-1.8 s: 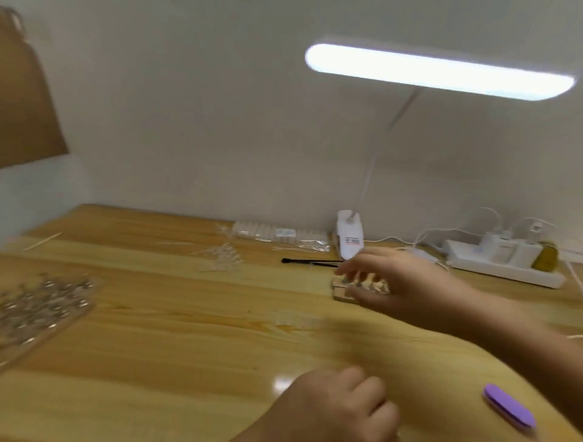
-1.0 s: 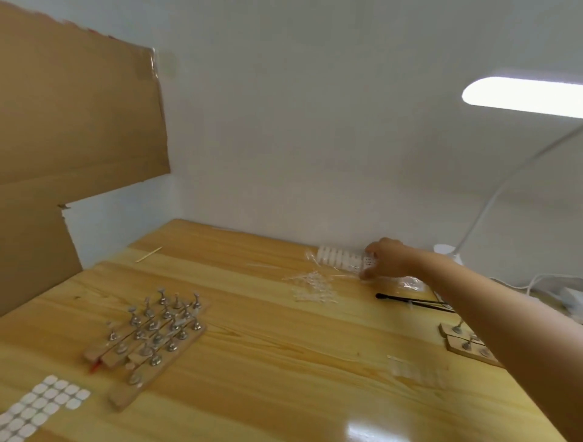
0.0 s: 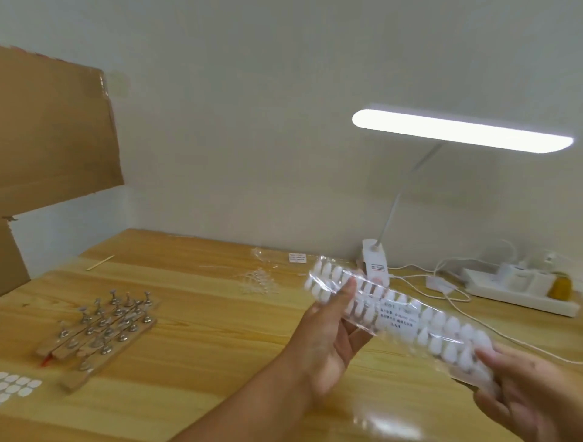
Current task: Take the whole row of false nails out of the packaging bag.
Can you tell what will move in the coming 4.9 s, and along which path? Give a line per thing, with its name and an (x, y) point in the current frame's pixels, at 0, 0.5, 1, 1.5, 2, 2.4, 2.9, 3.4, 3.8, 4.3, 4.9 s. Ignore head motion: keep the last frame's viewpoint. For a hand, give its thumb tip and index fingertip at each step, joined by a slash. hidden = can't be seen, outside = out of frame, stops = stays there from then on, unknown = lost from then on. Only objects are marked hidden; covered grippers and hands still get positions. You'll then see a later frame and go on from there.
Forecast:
stack of white false nail rows: (399, 319) (432, 329) (453, 349) (464, 376) (466, 383) (492, 387) (526, 399) (527, 423) (451, 400) (329, 410) (422, 354)
clear plastic packaging bag: (399, 318) (438, 333) (464, 343) (479, 374) (480, 380) (507, 377) (519, 388) (533, 414) (462, 387) (328, 409) (420, 355)
left hand: (362, 283)/(373, 285) (373, 319)/(378, 316) (387, 341)/(390, 337) (399, 347)/(402, 347) (405, 343)/(405, 336) (412, 353)/(418, 357) (421, 365)/(429, 374) outside/(531, 373) (469, 436)/(433, 367) outside/(473, 413) (296, 200)/(297, 218)
right hand: (519, 410)/(448, 357) (508, 373)/(476, 354) (555, 350)/(532, 367) (546, 352)/(507, 330) (541, 355)/(510, 353) outside/(569, 341) outside outside (540, 365)/(508, 336) (515, 408)/(506, 441) (572, 379)/(562, 388)

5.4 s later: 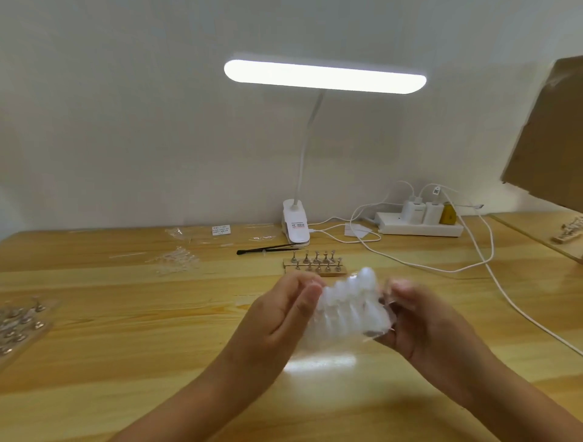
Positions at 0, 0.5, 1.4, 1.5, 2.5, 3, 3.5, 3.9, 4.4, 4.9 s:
stack of white false nail rows: (344, 310) (372, 327) (303, 353) (329, 299) hidden hidden hidden (316, 325) (170, 282) (135, 260)
clear plastic packaging bag: (344, 312) (353, 331) (316, 347) (340, 294) (254, 227) (234, 211) stops
left hand: (319, 285)/(332, 292) (349, 278)/(346, 301) (307, 295)/(309, 300) (283, 266)/(290, 274) unknown
right hand: (379, 286)/(367, 301) (335, 355)/(345, 361) (369, 304)/(347, 302) (388, 278)/(377, 279) unknown

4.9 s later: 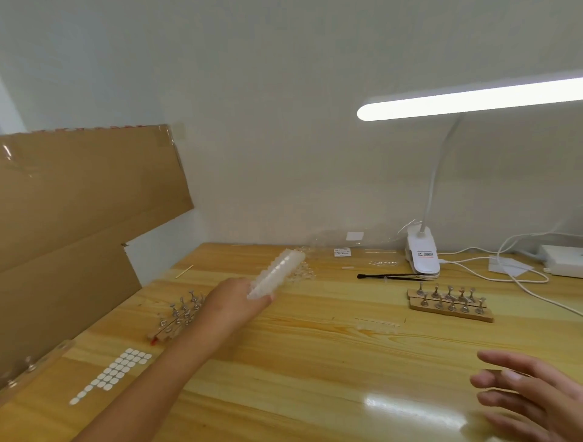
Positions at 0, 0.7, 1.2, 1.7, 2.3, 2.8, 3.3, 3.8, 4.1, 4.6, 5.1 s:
stack of white false nail rows: (276, 273) (336, 275) (337, 282) (352, 210) (359, 255) (355, 255) (343, 269) stops
left hand: (272, 292)/(259, 294) (330, 289)/(309, 278) (325, 298)/(308, 284) (344, 225)/(320, 226) (353, 269)/(338, 265) (358, 270)/(335, 264) (354, 262)/(335, 253) (339, 252)/(323, 253) (339, 248)/(321, 250) (346, 255)/(326, 252) (447, 339)/(423, 305)
right hand: (492, 382)/(467, 368) (485, 398)/(464, 391) (487, 397)/(469, 392) (484, 398)/(470, 398) (481, 398)/(466, 394) (477, 400)/(461, 399) (473, 398)/(455, 394) (475, 389)/(454, 394) (473, 396)/(454, 393) (469, 412)/(456, 407) (548, 350)/(504, 329)

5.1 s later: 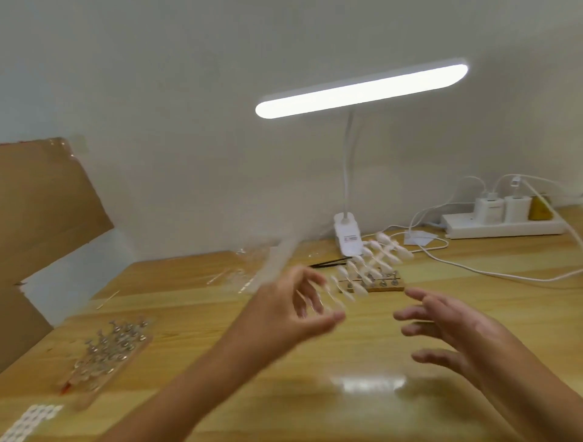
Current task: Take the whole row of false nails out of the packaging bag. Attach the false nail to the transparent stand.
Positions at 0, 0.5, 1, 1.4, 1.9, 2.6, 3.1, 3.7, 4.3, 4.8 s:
long strip of clear false nails: (357, 272) (405, 395) (387, 432) outside (383, 432) (220, 375) stops
short strip of clear false nails: hidden hidden hidden hidden (412, 321) (444, 294) (461, 285) (503, 268) (482, 277) (432, 278)
wooden nail stand with metal pegs: (375, 287) (375, 287) (375, 287) (375, 287) (375, 287) (375, 287) (375, 287) (368, 286) (372, 292) (414, 379)
left hand: (347, 317)/(330, 289) (415, 373)/(431, 399) (403, 373)/(421, 404) (397, 382)/(415, 410) (409, 387)/(414, 366) (259, 326)/(266, 335) (337, 300)/(328, 272) (346, 280)/(339, 274) (356, 296)/(349, 280) (389, 396)/(381, 361)
right hand: (423, 309)/(397, 297) (398, 342)/(379, 333) (394, 360)/(380, 346) (388, 372)/(373, 364) (420, 329)/(391, 293) (449, 292)/(440, 289) (459, 285)/(449, 285) (499, 264)/(498, 267) (478, 276)/(465, 278) (468, 295)/(446, 283)

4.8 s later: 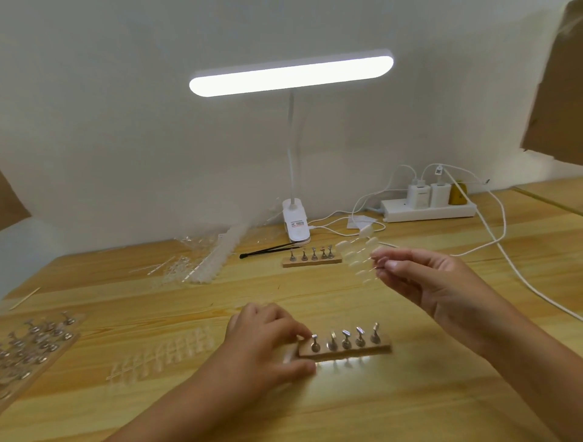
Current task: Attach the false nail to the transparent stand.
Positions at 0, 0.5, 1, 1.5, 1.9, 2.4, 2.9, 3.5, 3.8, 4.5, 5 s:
short strip of clear false nails: (363, 255) (310, 306) (301, 309) (307, 316) (311, 330) (337, 379) (336, 380) (319, 372) (282, 309) (281, 317) (340, 421)
single clear false nail: hidden hidden hidden (334, 302) (340, 302) (379, 323) (377, 328) (377, 329) (377, 329) (367, 309) (373, 308)
left hand: (322, 366)/(319, 335) (319, 310)/(336, 313) (314, 313)/(332, 317) (315, 317)/(340, 318) (312, 318)/(339, 326) (348, 375)/(371, 394) (352, 373)/(374, 391) (348, 381)/(367, 388) (285, 311)/(306, 308) (291, 315)/(300, 323) outside/(386, 430)
right hand: (391, 269)/(373, 259) (343, 303)/(332, 288) (328, 317)/(333, 317) (339, 308)/(336, 301) (344, 314)/(341, 301) (378, 331)/(385, 322) (374, 340)/(381, 333) (375, 340)/(378, 332) (375, 339)/(378, 329) (367, 319)/(367, 306) (373, 320)/(375, 306)

